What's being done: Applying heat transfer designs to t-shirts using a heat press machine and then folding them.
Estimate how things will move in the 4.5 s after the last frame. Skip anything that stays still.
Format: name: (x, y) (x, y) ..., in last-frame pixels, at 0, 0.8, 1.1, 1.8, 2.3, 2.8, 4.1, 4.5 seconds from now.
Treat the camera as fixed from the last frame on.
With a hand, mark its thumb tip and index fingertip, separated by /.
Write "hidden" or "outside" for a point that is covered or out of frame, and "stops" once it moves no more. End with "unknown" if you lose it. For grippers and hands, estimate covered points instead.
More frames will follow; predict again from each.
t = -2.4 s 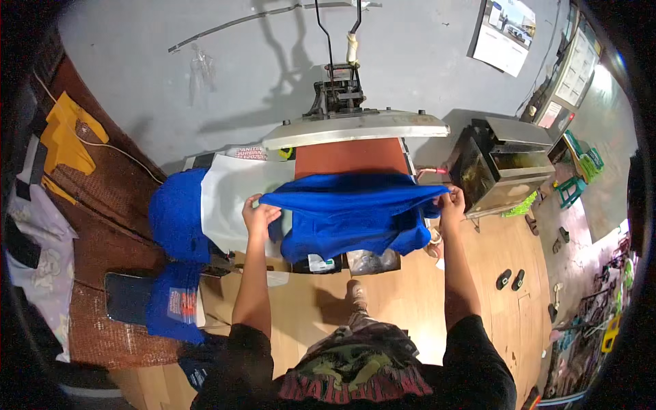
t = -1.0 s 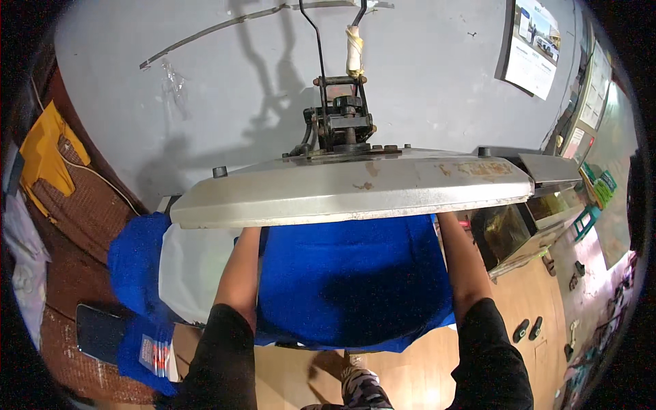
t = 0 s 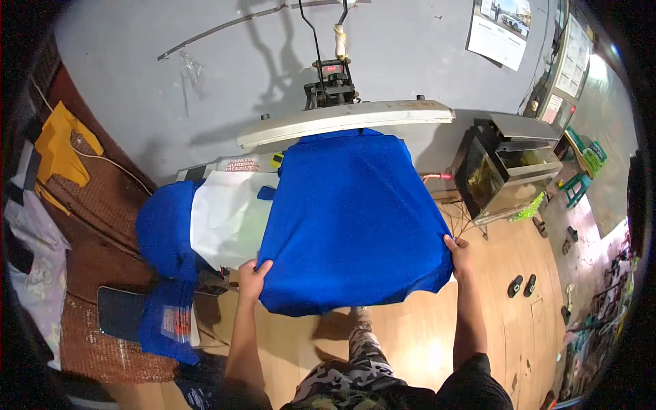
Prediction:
blue t-shirt: (354, 223) (351, 200) (351, 211) (351, 211) (350, 195) (350, 199) (351, 207) (351, 207)
cow design transfer film: hidden hidden hidden hidden hidden hidden (249, 168) (237, 151)
left hand: (270, 263)/(269, 264) (275, 207)/(273, 208) (283, 151)/(280, 150) (341, 154)/(338, 143) (338, 214)/(319, 193) (301, 246)/(287, 234) (232, 169)/(230, 169) (229, 151)/(225, 152)
right hand: (445, 237)/(443, 245) (437, 197)/(433, 200) (402, 140)/(400, 143) (346, 159)/(349, 147) (378, 205)/(391, 182) (412, 222)/(422, 207) (239, 231)/(246, 210) (240, 226)/(247, 209)

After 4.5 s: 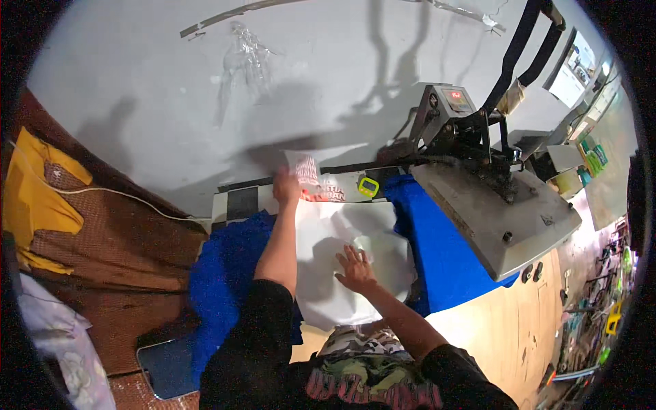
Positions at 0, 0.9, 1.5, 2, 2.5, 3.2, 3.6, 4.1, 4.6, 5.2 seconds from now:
cow design transfer film: (303, 172) (427, 305) (470, 249) (467, 242) (469, 242) (471, 246) (471, 246) (471, 246) (471, 246) hidden
white protective sheet: (348, 261) (348, 261) (348, 261) (348, 261) (348, 261) (350, 267) (346, 264) (320, 276) (374, 298) (468, 257)
left hand: (295, 174)/(288, 175) (379, 295)/(367, 285) (451, 265)/(449, 248) (439, 267)/(436, 250) (443, 281)/(442, 264) (330, 304)/(318, 303) (305, 299)/(294, 302) (277, 318)/(273, 309) (324, 350)/(310, 340) (433, 293)/(422, 282)
right hand: (335, 276)/(339, 253) (449, 285)/(441, 266) (491, 262)/(492, 248) (492, 263)/(491, 250) (494, 264)/(493, 252) (451, 294)/(447, 284) (376, 307)/(379, 289) (374, 281)/(376, 278) (432, 284)/(435, 267) (509, 259)/(511, 246)

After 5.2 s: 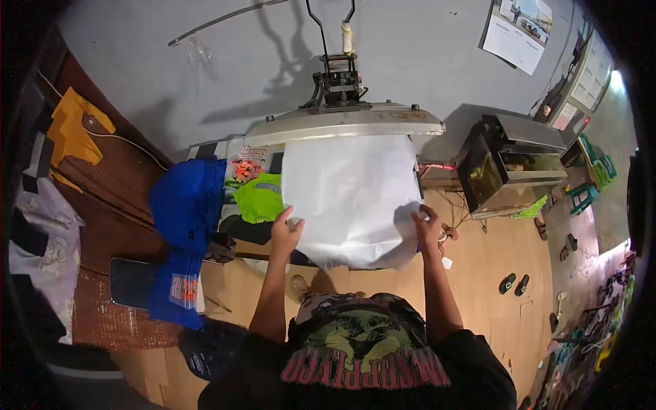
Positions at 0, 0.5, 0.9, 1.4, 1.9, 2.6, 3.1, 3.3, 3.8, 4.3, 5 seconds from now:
white protective sheet: (352, 200) (353, 190) (349, 192) (352, 239) stops
heat press upper platen with handle: (346, 122) (346, 122) (346, 122) (346, 122) (346, 130) (349, 181) (351, 176) (351, 177) (351, 174) (357, 174) (357, 173)
left hand: (300, 220)/(292, 208) (303, 217)/(292, 212) (298, 211)/(288, 207) (331, 74)/(320, 33) outside (340, 137)/(324, 135) (346, 215)/(333, 207) (349, 227)/(337, 221) (348, 216)/(338, 209) (354, 218)/(347, 210) (353, 215)/(346, 208)
right hand: (413, 215)/(421, 204) (409, 213)/(417, 201) (408, 211)/(415, 198) (360, 66)/(363, 25) outside (353, 140)/(365, 131) (358, 216)/(367, 214) (358, 214)/(365, 212) (360, 215)/(364, 208) stops

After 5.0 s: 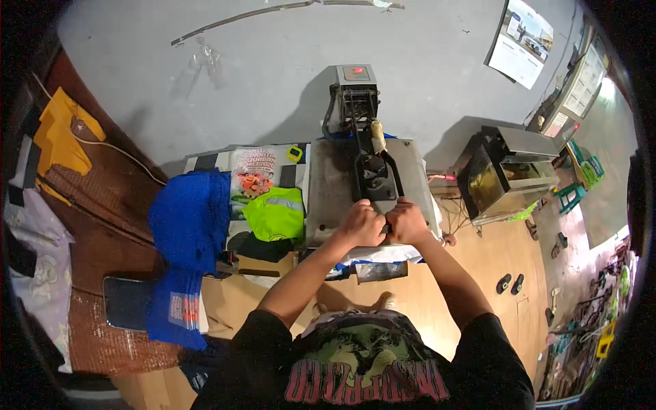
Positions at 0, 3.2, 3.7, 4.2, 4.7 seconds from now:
neon yellow folded vest: (275, 214) (275, 214) (276, 212) (259, 190) (340, 207)
left hand: (382, 231)/(375, 225) (385, 238)/(380, 221) (274, 219)/(255, 217) (258, 202)/(250, 197) (336, 206)/(319, 185)
right hand: (390, 232)/(394, 226) (501, 238)/(524, 209) (383, 230)/(389, 226) (379, 230)/(384, 227) (365, 236)/(376, 226)

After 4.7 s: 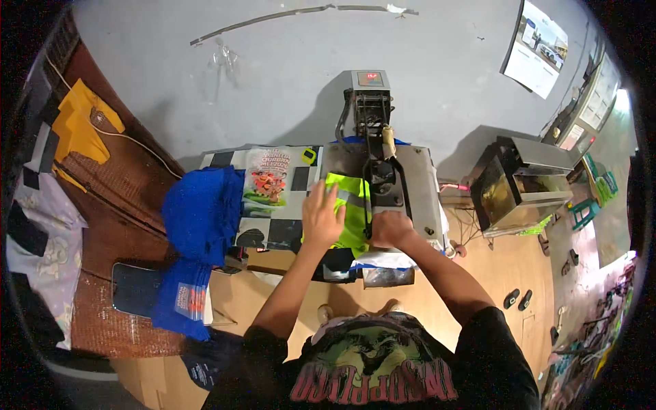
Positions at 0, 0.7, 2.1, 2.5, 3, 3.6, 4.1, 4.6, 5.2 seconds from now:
white protective sheet: (390, 259) (390, 259) (390, 259) (390, 259) (390, 259) (390, 259) (390, 259) (293, 251) (316, 240)
heat press upper platen with handle: (381, 195) (384, 191) (374, 198) (381, 189) (384, 198) (380, 153) (379, 152) (385, 147) (385, 147)
neon yellow folded vest: (346, 210) (335, 215) (275, 208) stops
left hand: (343, 209)/(327, 188) (360, 211)/(344, 194) (307, 183)/(305, 177) (385, 221)/(386, 207) (397, 121)/(391, 100) outside outside (309, 240)/(304, 224) (293, 222)/(287, 219)
right hand: (369, 241)/(381, 231) (378, 244)/(384, 241) (387, 227)/(396, 225) (396, 226)/(400, 208) (403, 122)/(402, 105) outside outside (327, 261)/(330, 242) (362, 247)/(364, 233)

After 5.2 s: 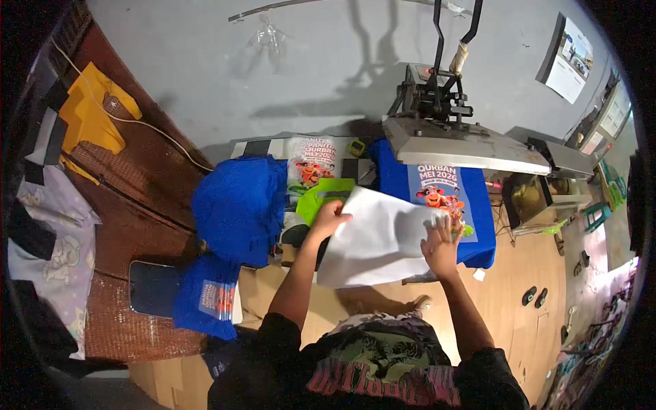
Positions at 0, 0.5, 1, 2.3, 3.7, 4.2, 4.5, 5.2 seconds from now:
blue t-shirt: (446, 210) (446, 210) (446, 210) (434, 210) (240, 369) (169, 307) (174, 294) (180, 288)
cow design transfer film: (441, 200) (441, 200) (441, 200) (445, 198) (217, 362) (154, 303) (177, 298) (191, 293)
white protective sheet: (381, 238) (305, 192) (310, 188) (290, 188) stops
left hand: (350, 219)/(343, 215) (260, 132)/(252, 133) (316, 218)/(307, 205) (355, 198)/(354, 206) (193, 405)/(190, 405) (153, 361)/(151, 360) (177, 359)/(174, 355) (187, 301)/(187, 297)
right hand: (424, 245)/(426, 231) (319, 224)/(328, 200) (324, 226)/(337, 210) (511, 199)/(501, 199) (244, 270)/(243, 270) (169, 232)/(169, 230) (195, 241)/(195, 240) (192, 249)/(185, 241)

